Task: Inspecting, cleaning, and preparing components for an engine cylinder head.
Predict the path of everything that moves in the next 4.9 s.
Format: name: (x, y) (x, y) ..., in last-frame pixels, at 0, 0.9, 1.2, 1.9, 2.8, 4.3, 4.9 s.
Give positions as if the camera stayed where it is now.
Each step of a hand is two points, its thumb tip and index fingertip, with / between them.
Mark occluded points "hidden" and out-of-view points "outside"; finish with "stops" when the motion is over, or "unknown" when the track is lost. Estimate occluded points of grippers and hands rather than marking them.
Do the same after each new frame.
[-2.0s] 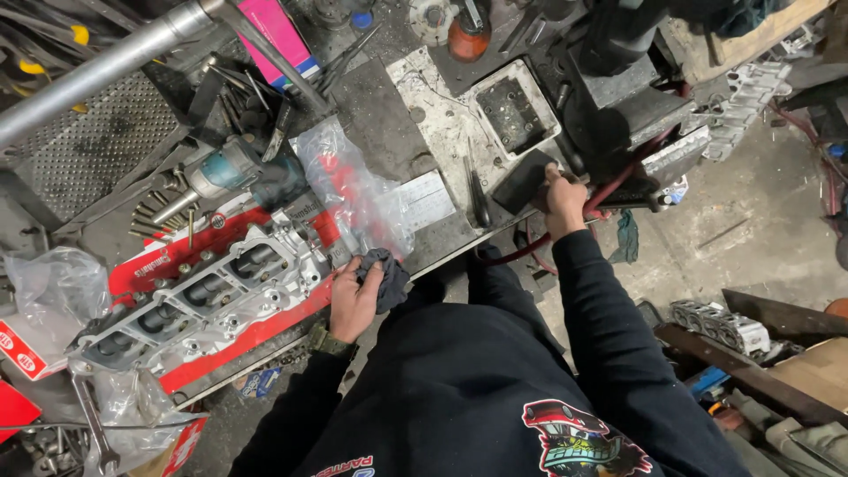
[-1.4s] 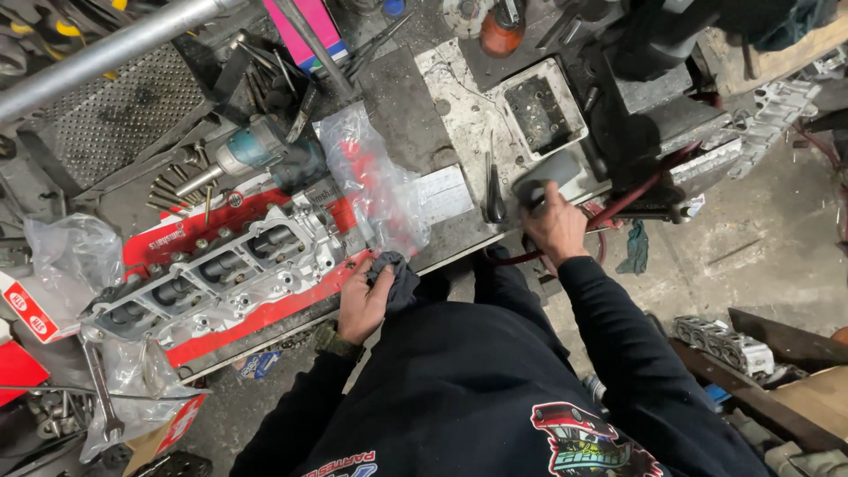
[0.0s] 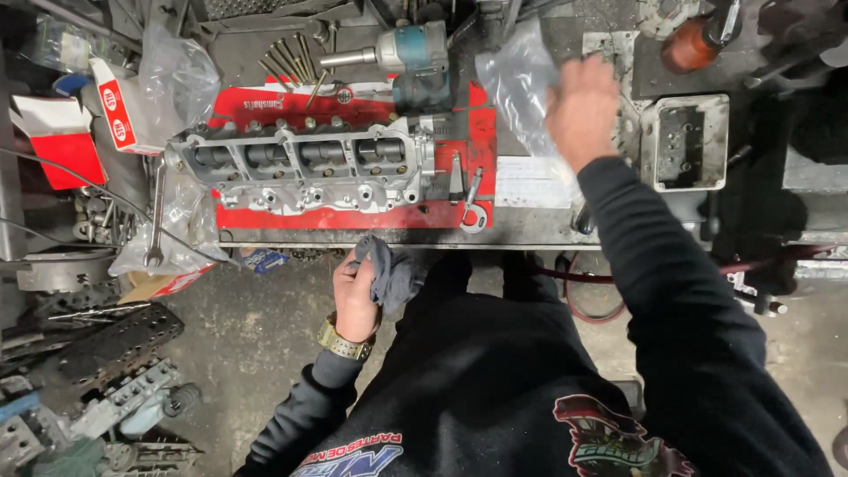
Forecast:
dark grey rag: (390, 274) (489, 256) (504, 270) (399, 342) (416, 298) (460, 226) (448, 191)
clear plastic bag: (521, 93) (548, 133) stops
C-shaped metal ring: (474, 219) (691, 224) (701, 220) (666, 225) stops
steel feeler gauge: (456, 179) (456, 179) (456, 179) (451, 179) (695, 218) hidden hidden
left hand: (370, 262)/(382, 255) (480, 227)/(480, 242) (488, 244)/(492, 256) (381, 315)/(386, 335) (406, 272)/(414, 277) (436, 240)/(442, 241) (431, 184)/(435, 187)
right hand: (550, 98)/(561, 86) (647, 221)/(661, 222) (679, 216)/(694, 221) (451, 186)/(476, 180) (682, 216)/(681, 231) outside outside

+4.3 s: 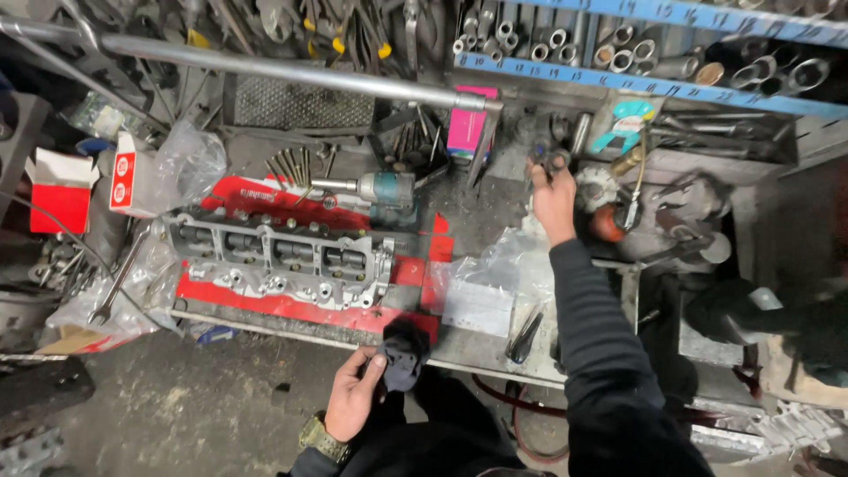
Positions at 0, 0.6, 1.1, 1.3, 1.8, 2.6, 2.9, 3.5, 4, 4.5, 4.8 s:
dark grey rag: (404, 352) (411, 308) (411, 324) (411, 330) (411, 352) (402, 367) (401, 368) (401, 361) (401, 340) (445, 325) (445, 325)
large metal scissors: (547, 156) outside outside outside outside hidden hidden hidden hidden hidden hidden
teal cordless impact wrench: (387, 192) (387, 192) (387, 192) (387, 192) (387, 192) (387, 192) (387, 192) (387, 192) (387, 192) (387, 192) (388, 210)
left hand: (381, 362)/(387, 363) (391, 305)/(395, 308) (391, 287)/(394, 291) (391, 295)/(393, 300) (389, 332)/(390, 347) (378, 355)/(377, 370) (377, 357)/(377, 370) (375, 353)/(376, 369) (360, 318)/(366, 331) (349, 354)/(361, 344) (311, 353)/(323, 341)
right hand: (539, 172)/(535, 165) outside outside outside (526, 169)/(526, 155) outside outside unknown

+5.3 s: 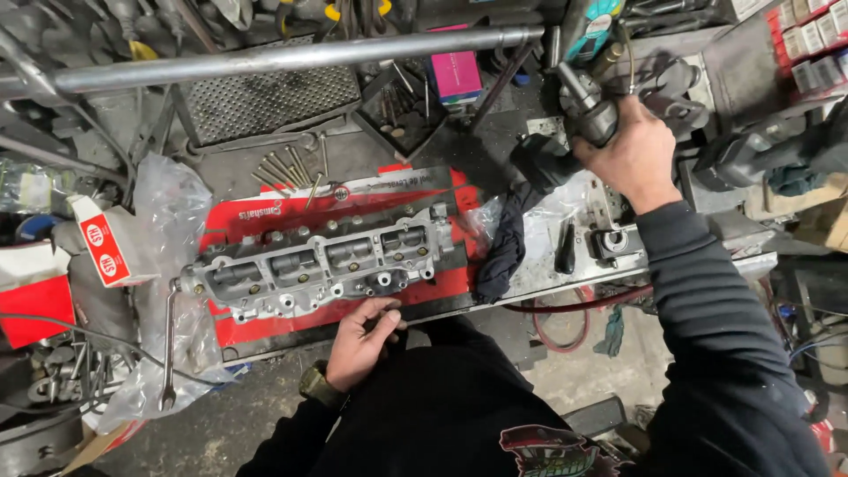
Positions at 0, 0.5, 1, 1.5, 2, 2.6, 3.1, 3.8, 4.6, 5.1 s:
teal cordless impact wrench: (590, 122) (609, 94) (616, 101) stops
pink cardboard box: (456, 69) (456, 69) (456, 69) (448, 48) (474, 36) stops
handful of steel sockets: hidden hidden hidden hidden hidden hidden hidden hidden (395, 44) (501, 143)
left hand: (395, 314)/(399, 305) (428, 313)/(429, 300) (434, 313)/(433, 302) (406, 356)/(404, 348) (423, 310)/(422, 303) (408, 297)/(411, 288) (382, 305)/(387, 294) (356, 308)/(359, 298) (355, 320)/(358, 309) (382, 258)/(384, 246)
right hand: (576, 144)/(613, 118) (593, 97)/(636, 90) (530, 106)/(543, 96) (420, 71)/(450, 34) (517, 52)/(510, 59) (439, 143)/(433, 156) (415, 139)/(441, 151) (426, 18)/(430, 6) (392, 67)/(397, 67) (488, 145)/(487, 147)

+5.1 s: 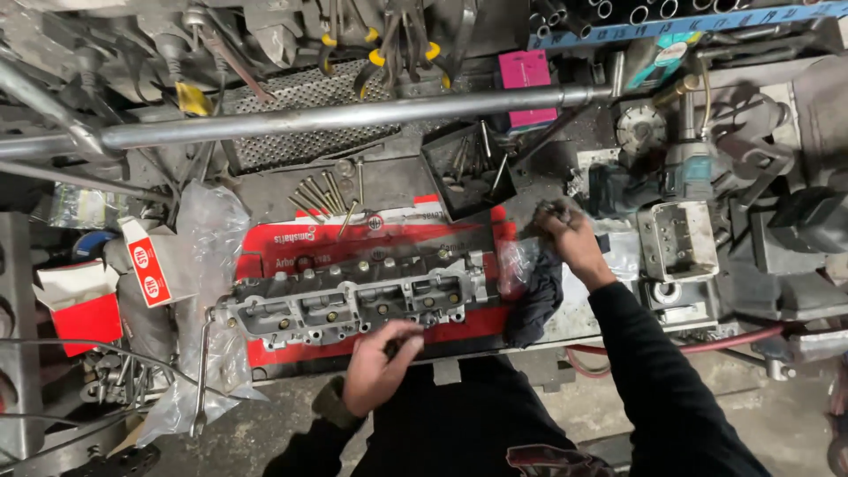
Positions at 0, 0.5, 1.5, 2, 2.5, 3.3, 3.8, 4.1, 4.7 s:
black tray of tool bits: (468, 168) (472, 172) (453, 103) (460, 107) stops
handful of steel sockets: (556, 215) (565, 277) (597, 308) (598, 295) (580, 314) (571, 315) (568, 320) (563, 319) (560, 320)
steel socket and metal ring bunch: hidden hidden hidden (527, 148) (567, 267) (556, 286) (537, 266) (517, 258) (526, 268)
left hand: (420, 339)/(424, 324) (469, 225)/(464, 218) (497, 129)/(486, 124) (528, 158)/(524, 141) (572, 270)/(573, 257) (581, 294)/(569, 275) (540, 250)/(541, 241) (518, 230)/(521, 232) (537, 245)/(544, 219)
right hand: (543, 216)/(540, 217) (558, 278)/(560, 284) (592, 313)/(585, 312) (585, 296)/(582, 299) (571, 315)/(568, 322) (561, 315)/(566, 328) (555, 320)/(559, 329) (552, 321)/(556, 329) (548, 316)/(552, 325)

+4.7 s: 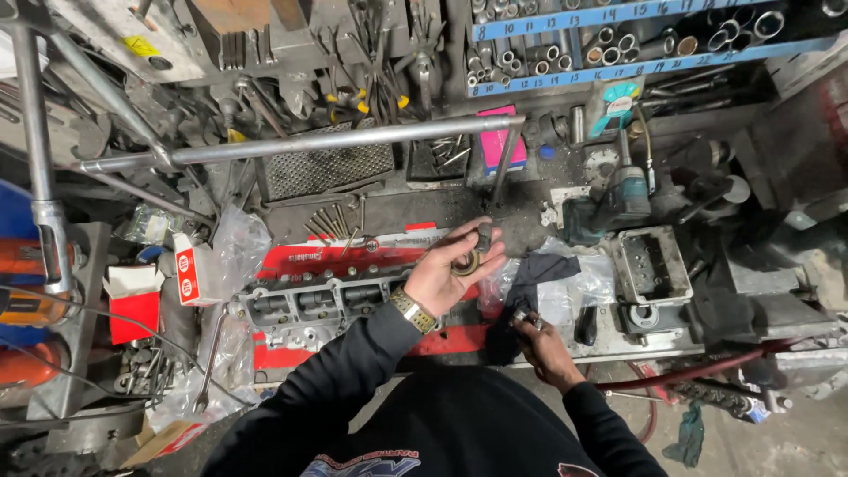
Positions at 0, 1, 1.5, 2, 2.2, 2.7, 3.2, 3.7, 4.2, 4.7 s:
handful of steel sockets: (526, 321) (545, 327) (555, 309) (553, 275) (560, 281) (555, 288) (535, 285) (521, 283) (507, 293) (500, 325)
steel socket and metal ring bunch: (473, 252) hidden hidden hidden hidden (496, 237) (478, 266) (467, 280) (450, 283) (471, 294)
left hand: (477, 229)/(486, 215) outside outside (554, 257)/(562, 254) (539, 258)/(552, 250) (513, 251)/(517, 239) (484, 240)/(483, 246) (495, 279)/(497, 270) (479, 281)/(485, 272) (477, 263)/(482, 272)
right hand: (516, 317)/(519, 326) (540, 326)/(534, 329) (547, 312)/(540, 314) (550, 277)/(544, 282) (553, 275)/(542, 282) (543, 282)/(530, 287) (545, 273)/(524, 254) (507, 285)/(513, 253) (492, 296)/(507, 270) (478, 315)/(491, 297)

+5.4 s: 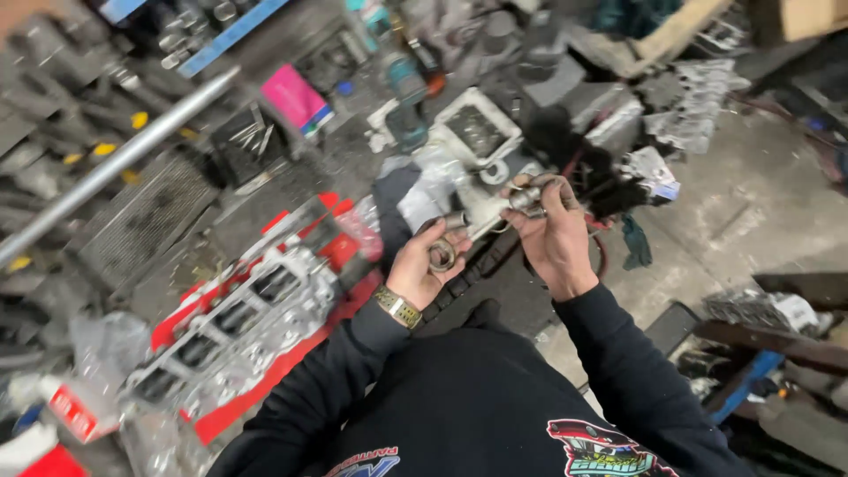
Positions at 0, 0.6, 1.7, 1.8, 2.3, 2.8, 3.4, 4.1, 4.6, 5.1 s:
handful of steel sockets: (533, 197) (825, 250) outside outside outside outside outside outside outside outside
steel socket and metal ring bunch: (445, 245) (634, 249) outside (838, 240) outside outside outside outside outside outside
left hand: (442, 216)/(443, 227) (646, 226)/(651, 235) outside outside outside outside outside outside outside outside
right hand: (555, 180)/(535, 188) (845, 263)/(841, 248) outside outside outside outside outside outside outside outside

